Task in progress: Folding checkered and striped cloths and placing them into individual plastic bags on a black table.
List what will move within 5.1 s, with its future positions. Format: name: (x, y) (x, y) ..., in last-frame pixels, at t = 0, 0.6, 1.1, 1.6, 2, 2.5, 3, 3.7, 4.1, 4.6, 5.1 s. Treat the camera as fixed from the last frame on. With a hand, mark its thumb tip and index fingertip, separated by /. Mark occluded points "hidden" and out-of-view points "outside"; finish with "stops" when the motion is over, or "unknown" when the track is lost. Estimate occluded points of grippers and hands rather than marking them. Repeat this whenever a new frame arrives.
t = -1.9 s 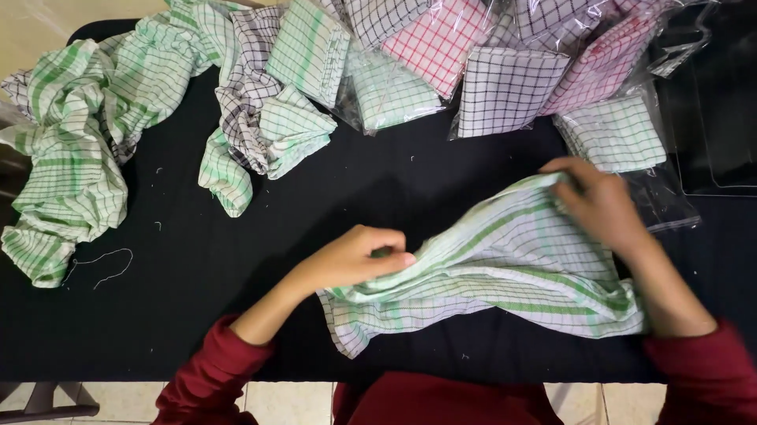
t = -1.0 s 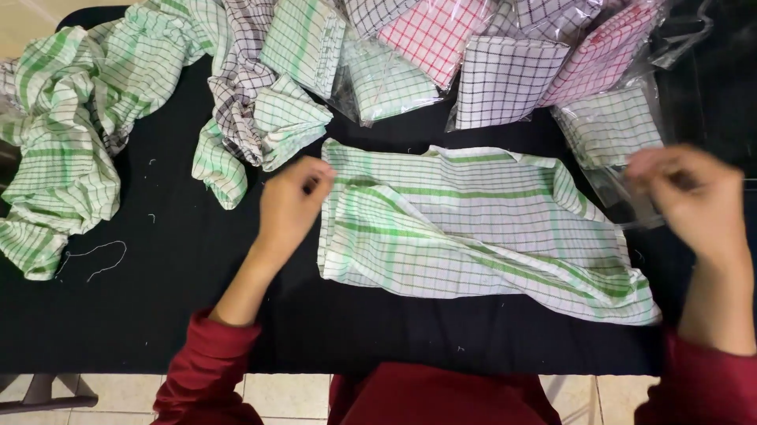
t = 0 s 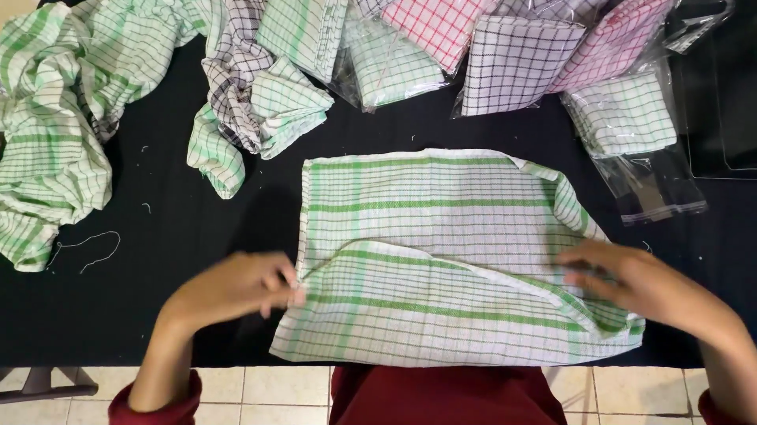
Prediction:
green and white checkered cloth: (455, 260) (451, 257) (441, 260) (443, 256) (440, 261) (438, 241) (434, 233) (438, 229) (446, 229) (441, 265) (438, 264)
left hand: (304, 296)/(295, 299) (375, 217)/(361, 167) (348, 231)/(337, 174) (345, 233)/(345, 215) (327, 282)/(314, 270) (281, 190)/(279, 190) (296, 158)/(284, 145) (306, 251)/(275, 264) (282, 265)/(300, 240) (284, 312)/(251, 315) (324, 202)/(331, 188)
right hand: (575, 288)/(553, 264) (519, 248)/(503, 211) (497, 230)/(494, 190) (552, 217)/(547, 171) (608, 337)/(587, 322) (604, 195)/(604, 186) (580, 182)/(599, 164) (602, 253)/(595, 252) (648, 309)/(637, 292) (623, 348)/(602, 346) (568, 214)/(584, 195)

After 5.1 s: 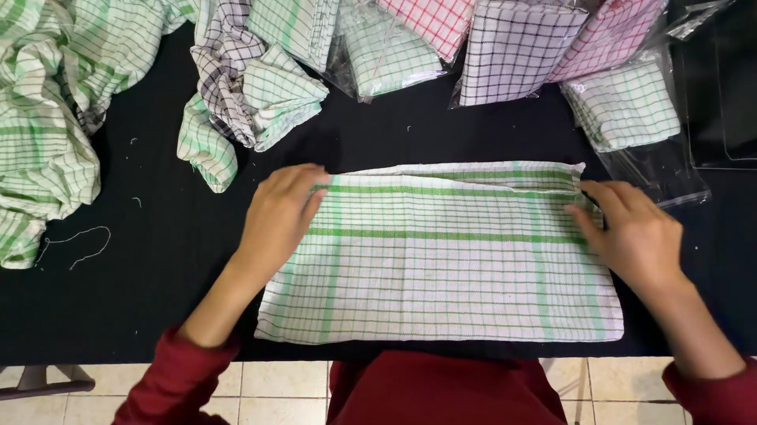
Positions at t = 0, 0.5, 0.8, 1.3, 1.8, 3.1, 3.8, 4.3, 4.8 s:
green and white checkered cloth: (438, 256) (440, 254) (439, 251) (440, 248) (440, 248) (440, 248) (440, 248) (440, 248) (435, 223)
left hand: (321, 194)/(328, 180) (277, 195)/(270, 185) (280, 185)/(263, 176) (432, 289)/(442, 234) (409, 270)/(402, 213) (356, 220)/(352, 172) (328, 245)/(308, 189) (325, 200)/(323, 180) (291, 228)/(297, 218)
right hand: (568, 204)/(585, 185) (602, 173)/(589, 165) (579, 166)/(596, 147) (487, 272)/(484, 221) (484, 258)/(496, 203) (544, 190)/(558, 150) (565, 237)/(581, 190) (556, 180)/(552, 168) (615, 225)/(599, 207)

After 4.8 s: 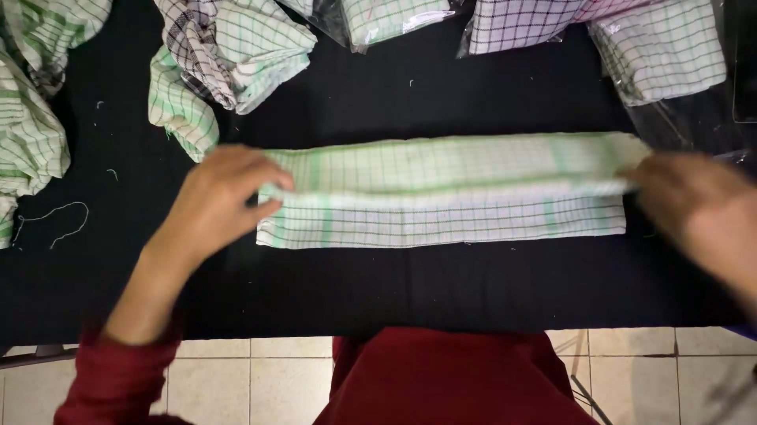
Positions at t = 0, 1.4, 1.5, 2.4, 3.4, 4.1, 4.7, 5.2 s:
green and white checkered cloth: (444, 192) (436, 200) (436, 200) (347, 212) (449, 202) (457, 199) (449, 201) (449, 201)
left hand: (285, 201)/(289, 191) (298, 210)/(246, 162) (290, 211)/(249, 174) (167, 234)/(153, 199) (418, 161)/(423, 150) (393, 171)/(401, 143) (442, 217)/(444, 158) (376, 214)/(341, 154)
right hand: (644, 191)/(627, 170) (568, 194)/(592, 139) (568, 194)/(591, 139) (468, 233)/(465, 175) (527, 182)/(524, 164) (539, 175)/(538, 158) (451, 201)/(447, 159) (482, 210)/(507, 153)

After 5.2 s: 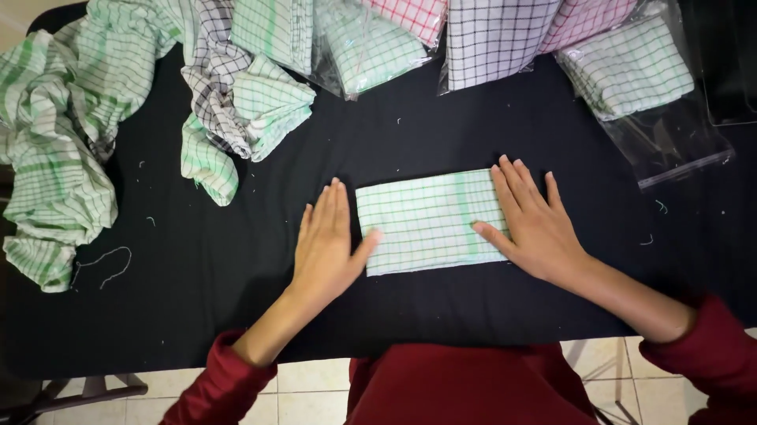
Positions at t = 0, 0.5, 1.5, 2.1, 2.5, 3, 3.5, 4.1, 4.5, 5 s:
green and white checkered cloth: (444, 221) (442, 220) (427, 220) stops
bagged folded green checkered cloth: (628, 67) (628, 67) (628, 67) (628, 67) (628, 65) (568, 109) (372, 50) (390, 65) stops
clear plastic bag: hidden hidden hidden hidden hidden hidden hidden (623, 48) (629, 45) (604, 121)
left hand: (376, 238)/(341, 186) (371, 226)/(354, 202) (440, 215)/(447, 183) (428, 255)/(423, 193) (429, 251)/(427, 194) stops
right hand: (475, 226)/(494, 173) (484, 223)/(496, 172) (514, 184)/(497, 180) (438, 226)/(440, 173) (602, 94)/(640, 55) (595, 132)/(594, 106) (436, 44)/(397, 50) (687, 40)/outside (602, 92)/(609, 72) (559, 135)/(556, 123)

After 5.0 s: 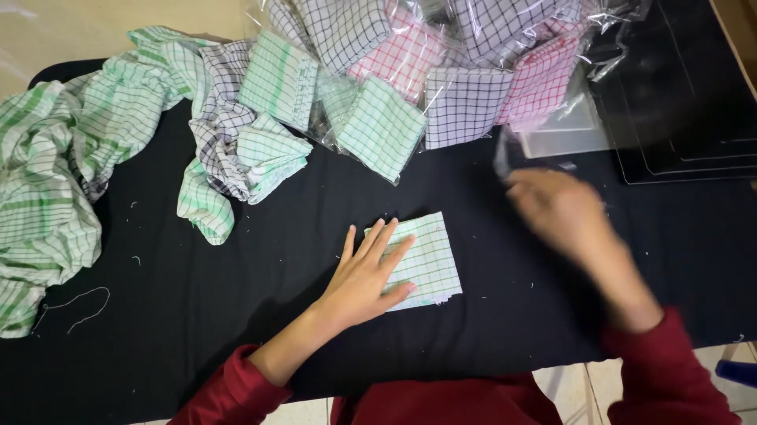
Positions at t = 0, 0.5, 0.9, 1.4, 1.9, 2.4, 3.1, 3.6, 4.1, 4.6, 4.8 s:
green and white checkered cloth: (413, 262) (413, 262) (413, 262) (413, 262) (408, 261) (408, 265) (407, 268) (408, 269) (407, 267) (515, 153) (536, 130)
clear plastic bag: (546, 177) (404, 274) (400, 279) (397, 266) (394, 281) (395, 280) (395, 282) (394, 284) (394, 281) (394, 268) (398, 246)
left hand: (412, 286)/(413, 238) (380, 242)/(399, 231) (386, 251)/(393, 226) (373, 245)/(392, 218) (371, 250)/(396, 230) (373, 254)/(397, 231) (371, 253)/(388, 241) (372, 255)/(391, 244) (373, 248)/(394, 240) (384, 248)/(397, 231) (392, 228)/(404, 198)
right hand: (515, 188)/(511, 178) (401, 344)/(383, 300) (459, 213)/(455, 198) (434, 241)/(441, 228) (422, 257)/(436, 237) (419, 258)/(417, 249) (422, 262)/(418, 238) (419, 264)/(417, 245) (420, 263)/(417, 241) (540, 159)/(554, 138) (580, 135)/(582, 127)

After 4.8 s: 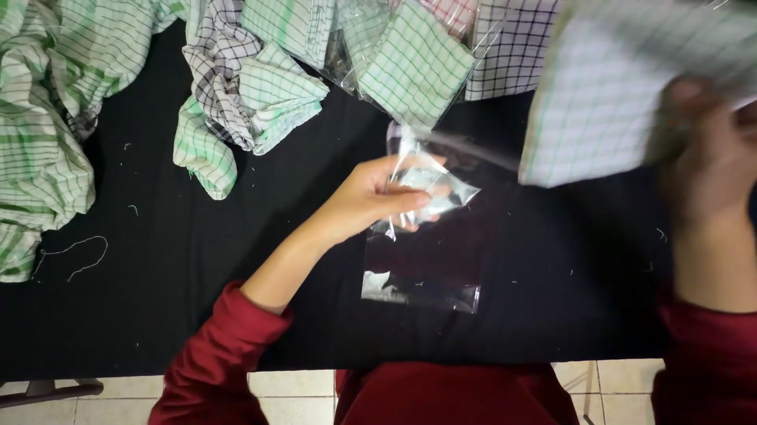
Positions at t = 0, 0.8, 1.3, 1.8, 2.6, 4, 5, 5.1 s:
green and white checkered cloth: (627, 85) (508, 164) (510, 184) (459, 215) (500, 118) (491, 111) (505, 165) (506, 185)
clear plastic bag: (432, 224) (395, 233) (406, 237) (399, 234) (390, 125) (430, 104) (437, 168) (441, 185)
left hand: (426, 202)/(443, 165) (439, 197)/(458, 157) (435, 192)/(456, 140) (424, 177)/(451, 153) (431, 165)/(424, 107) (416, 141)/(392, 59) (468, 224)/(485, 210) (449, 193)/(458, 149)
right hand: (688, 96)/(694, 84) (534, 144)/(526, 116) (529, 168)/(505, 152) (477, 198)/(467, 185) (529, 110)/(506, 104) (490, 126)/(493, 114) (489, 143)/(479, 133) (492, 155)/(478, 142)

